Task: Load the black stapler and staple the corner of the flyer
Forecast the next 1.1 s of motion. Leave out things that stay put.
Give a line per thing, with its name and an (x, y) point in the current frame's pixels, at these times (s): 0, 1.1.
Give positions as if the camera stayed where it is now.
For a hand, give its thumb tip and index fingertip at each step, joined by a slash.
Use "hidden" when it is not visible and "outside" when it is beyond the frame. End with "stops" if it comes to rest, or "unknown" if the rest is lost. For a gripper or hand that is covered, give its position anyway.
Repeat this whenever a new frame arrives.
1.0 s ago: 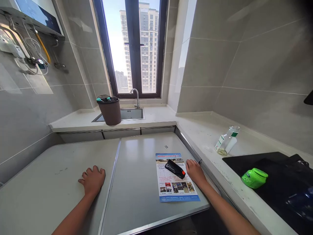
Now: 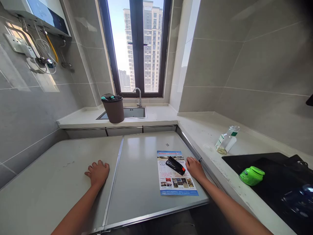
left hand: (105, 164)/(101, 165) (110, 179)/(111, 183)
right hand: (188, 161)/(188, 163) (167, 153)/(167, 146)

